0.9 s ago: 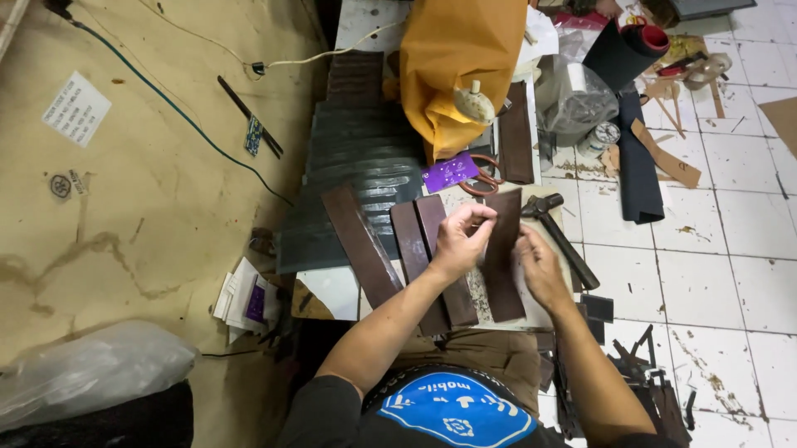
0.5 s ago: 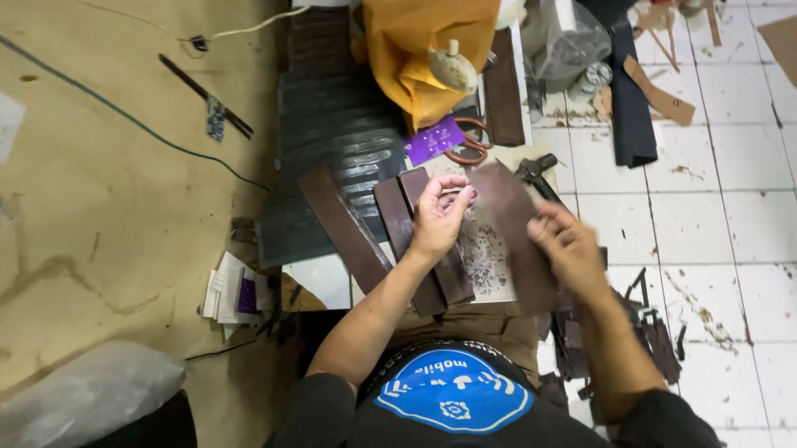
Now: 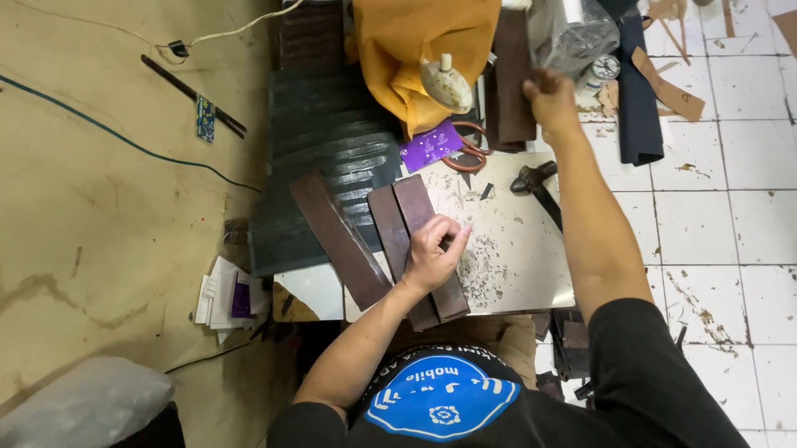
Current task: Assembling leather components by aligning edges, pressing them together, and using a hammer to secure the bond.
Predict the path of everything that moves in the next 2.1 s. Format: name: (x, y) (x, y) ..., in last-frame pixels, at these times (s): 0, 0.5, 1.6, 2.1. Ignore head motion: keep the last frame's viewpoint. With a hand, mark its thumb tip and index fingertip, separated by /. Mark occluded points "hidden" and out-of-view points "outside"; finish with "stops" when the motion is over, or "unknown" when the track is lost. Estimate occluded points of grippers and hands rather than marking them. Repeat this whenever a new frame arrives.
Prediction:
dark brown leather strip: (514, 77) (488, 127) stops
folded brown leather wallet panel: (415, 250) (415, 250) (462, 242) (434, 244)
brown leather strip with glued edge: (340, 240) (340, 240) (349, 236) (348, 270)
left hand: (466, 230)/(457, 243) (400, 226)/(395, 228) (329, 208)/(300, 183) (343, 256)/(336, 240)
right hand: (529, 79)/(535, 65) (512, 120)/(516, 103) (494, 256)/(497, 230) (473, 257)/(474, 231)

